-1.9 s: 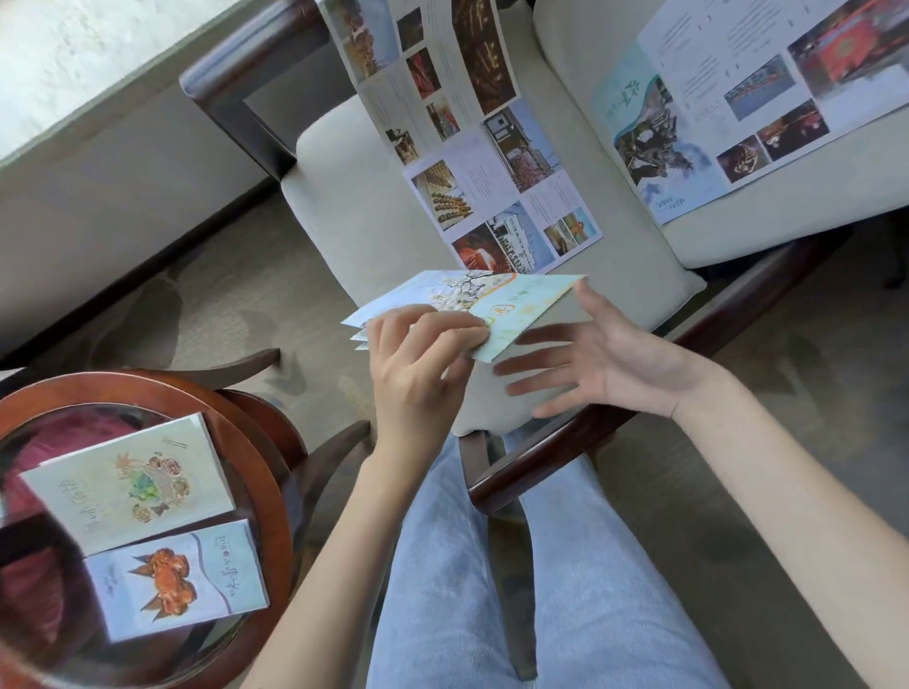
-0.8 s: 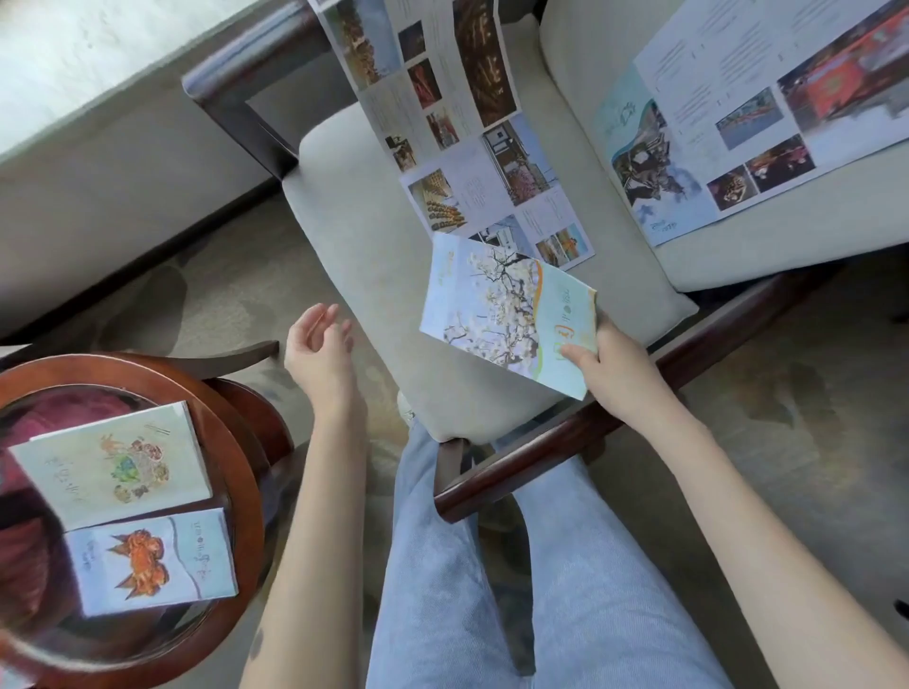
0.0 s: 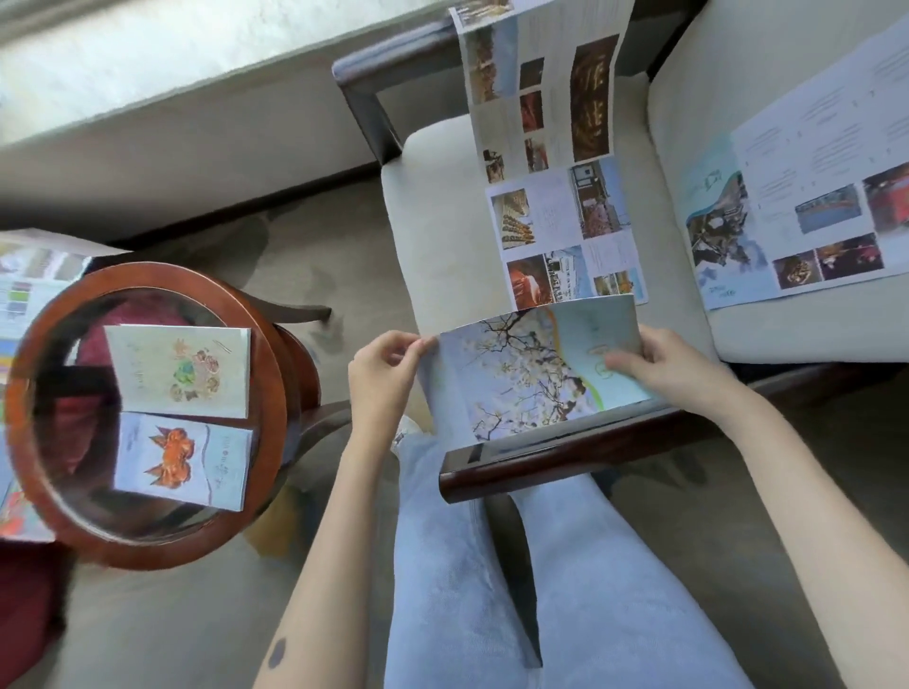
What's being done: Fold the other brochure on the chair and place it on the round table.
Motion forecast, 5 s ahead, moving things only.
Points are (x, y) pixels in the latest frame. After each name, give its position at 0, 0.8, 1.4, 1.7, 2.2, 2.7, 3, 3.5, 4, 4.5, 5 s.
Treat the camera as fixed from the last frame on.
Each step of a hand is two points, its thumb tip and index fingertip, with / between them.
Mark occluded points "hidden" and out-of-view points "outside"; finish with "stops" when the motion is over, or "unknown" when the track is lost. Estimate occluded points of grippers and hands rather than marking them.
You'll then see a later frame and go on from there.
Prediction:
brochure with white blossom cover: (533, 369) (171, 498) (176, 463) (168, 463) (160, 450) stops
brochure with brown wine jar cover: (547, 153) (547, 153) (547, 153) (547, 153) (547, 153) (547, 153) (561, 150) (547, 144) (542, 147) (494, 156) (381, 217)
left hand: (430, 336)/(428, 350) (92, 481)/(91, 478) (119, 435)/(119, 430) (98, 428)/(92, 420) (262, 354)/(270, 344) (456, 279)/(459, 273) (473, 197)/(460, 188) (485, 147)/(460, 140) (477, 167)/(481, 168) (429, 203)/(438, 208) (316, 242)/(326, 234)
right hand: (598, 356)/(588, 339) (255, 489)/(253, 489) (240, 472)/(254, 484) (244, 455)/(257, 473) (431, 369)/(413, 376) (591, 324)/(589, 323) (629, 246)/(636, 240) (603, 162)/(616, 151) (610, 162)/(607, 180) (574, 234)/(563, 253) (496, 289)/(485, 315)

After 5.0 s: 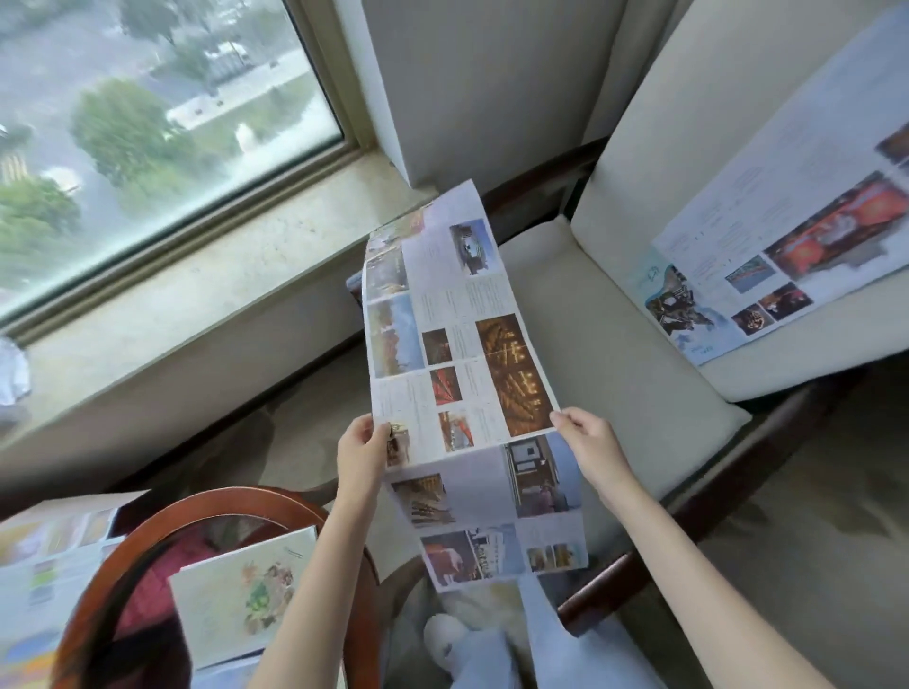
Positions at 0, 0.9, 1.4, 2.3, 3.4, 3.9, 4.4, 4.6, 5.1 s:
brochure with brown wine jar cover: (462, 391) (509, 519) (555, 419) (564, 381) (527, 350) (537, 373) (540, 322) (535, 356) (527, 422)
left hand: (385, 423)/(386, 413) (416, 407)/(415, 374) (461, 352)/(466, 358) (508, 350)/(515, 355) (468, 384)/(473, 371) (514, 386)/(464, 363) (474, 417)/(483, 411) (447, 423)/(470, 407) (465, 416)/(412, 377)
right hand: (551, 413)/(550, 438) (601, 400)/(602, 383) (633, 360)/(651, 321) (609, 302)/(583, 311) (595, 309)/(519, 345) (553, 395)/(526, 380) (556, 416)/(568, 343) (543, 433)/(557, 338) (548, 408)/(550, 416)

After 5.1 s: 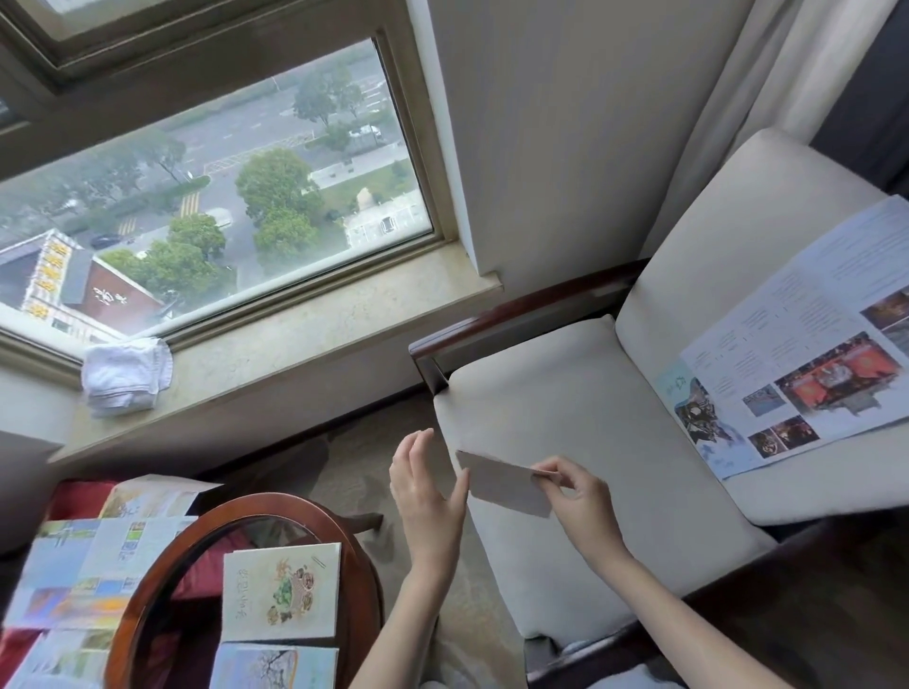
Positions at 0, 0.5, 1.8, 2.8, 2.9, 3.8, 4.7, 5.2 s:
brochure with brown wine jar cover: (507, 483) (511, 482) (240, 575) outside outside outside outside outside
left hand: (466, 470)/(431, 432) (499, 469)/(503, 469) (298, 574)/(314, 561) outside outside outside (265, 660)/(236, 658) (266, 646)/(243, 650)
right hand: (534, 479)/(531, 484) (515, 475)/(510, 474) (319, 598)/(322, 571) (255, 686)/outside (254, 677)/(248, 682) (310, 649)/(312, 639) (315, 642)/(312, 639) (311, 636)/(308, 641)

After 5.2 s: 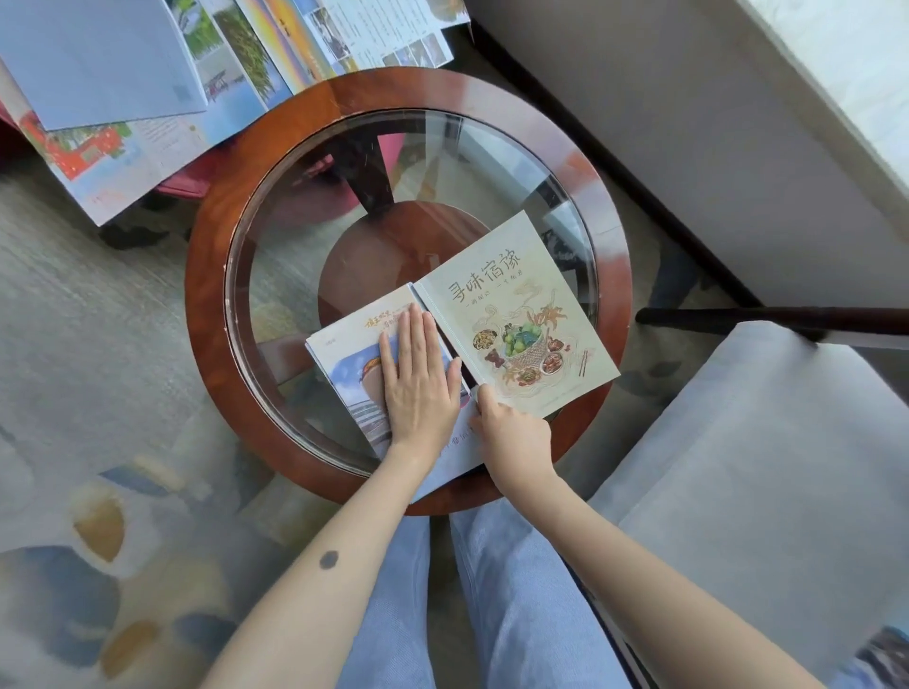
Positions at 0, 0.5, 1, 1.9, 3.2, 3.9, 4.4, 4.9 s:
brochure with brown wine jar cover: (398, 391) (404, 390) (414, 390) (400, 358) stops
left hand: (450, 355)/(417, 317) (438, 354)/(406, 316) (382, 357)/(343, 322) (641, 438)/(643, 397) outside outside outside outside
right hand: (498, 408)/(488, 405) (486, 409)/(488, 400) (485, 412)/(488, 404) (822, 575)/(779, 543) outside outside outside outside

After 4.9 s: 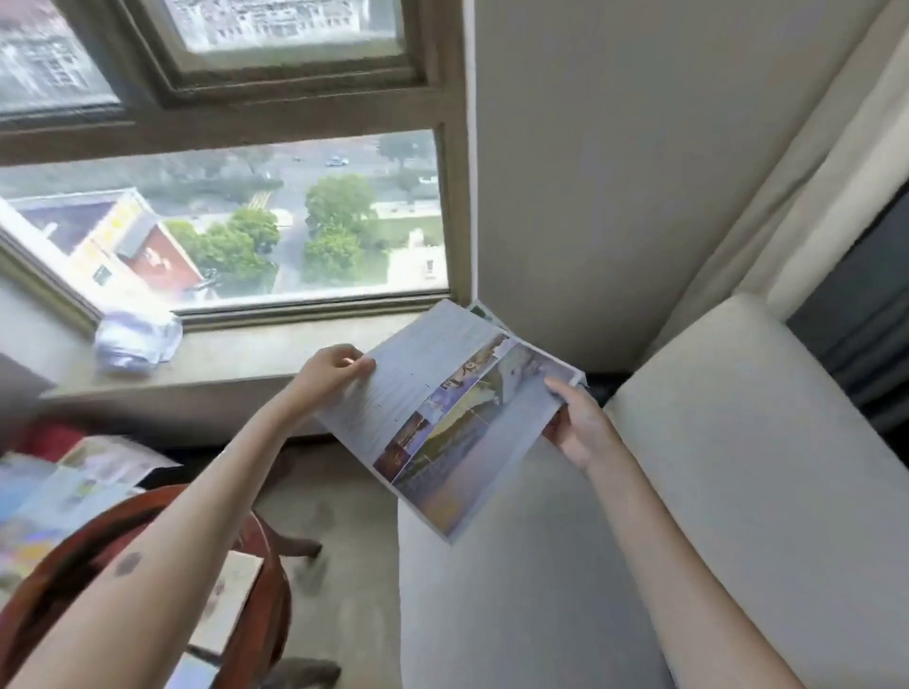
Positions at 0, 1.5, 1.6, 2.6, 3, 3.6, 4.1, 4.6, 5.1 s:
teal brochure with horse statue cover: (447, 416) (256, 516) (267, 510) (261, 547) (262, 465) (258, 486) (290, 518) (307, 500) (289, 473)
left hand: (375, 359)/(371, 371) outside/(4, 539) outside/(21, 537) (119, 639)/(128, 622) (121, 639)/(139, 649) (16, 624)/(19, 634) (85, 596)/(62, 614) (127, 586)/(127, 554) (77, 617)/(101, 603)
right hand: (539, 382)/(535, 373) (166, 595)/(173, 586) (179, 577)/(193, 555) (183, 551)/(182, 540) (78, 518)/(84, 483) (188, 518)/(163, 495) (170, 544)/(152, 555) (170, 550)/(154, 533) (151, 521)/(153, 502)

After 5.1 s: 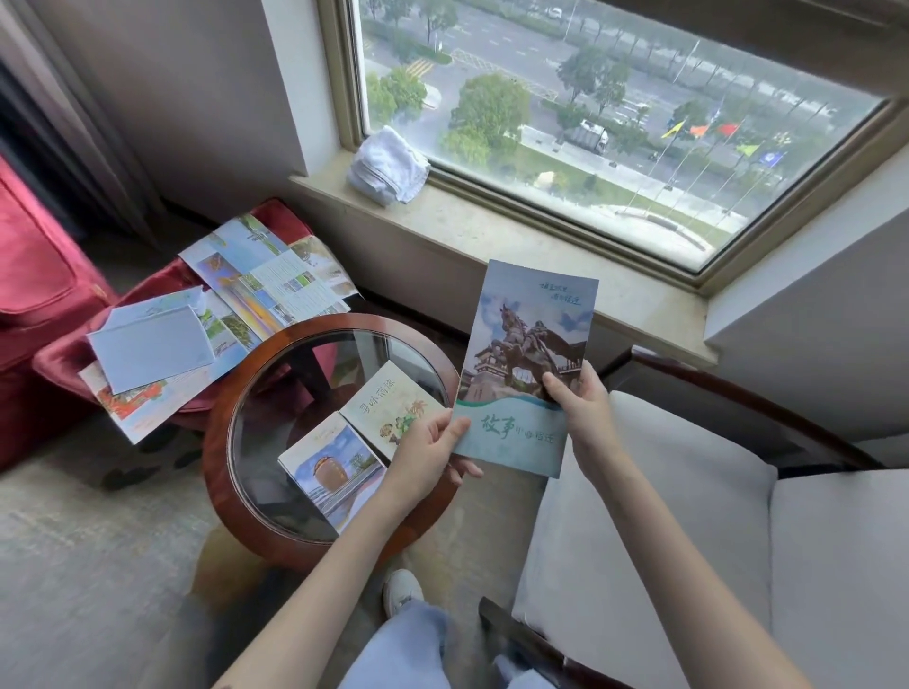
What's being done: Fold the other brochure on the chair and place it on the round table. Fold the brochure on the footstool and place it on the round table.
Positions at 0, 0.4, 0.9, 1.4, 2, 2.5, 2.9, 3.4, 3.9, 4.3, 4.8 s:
teal brochure with horse statue cover: (523, 369) (450, 407) (406, 390) (365, 424) (344, 471) (342, 477) stops
left hand: (465, 418)/(480, 418) (392, 401)/(393, 397) (328, 404)/(339, 417) (333, 484)/(337, 475) (347, 524)/(346, 527) (345, 531)/(337, 536) (347, 531)/(324, 523) (349, 492)/(316, 483) (345, 490)/(315, 478) (270, 480)/(259, 477) outside
right hand: (543, 373)/(547, 357) (433, 398)/(423, 368) (477, 335)/(480, 329) (403, 425)/(398, 431) (381, 452)/(385, 454) (383, 456)/(382, 458) (386, 458)/(382, 458) (347, 464)/(331, 434) (348, 465)/(329, 435) (291, 421)/(287, 419) outside

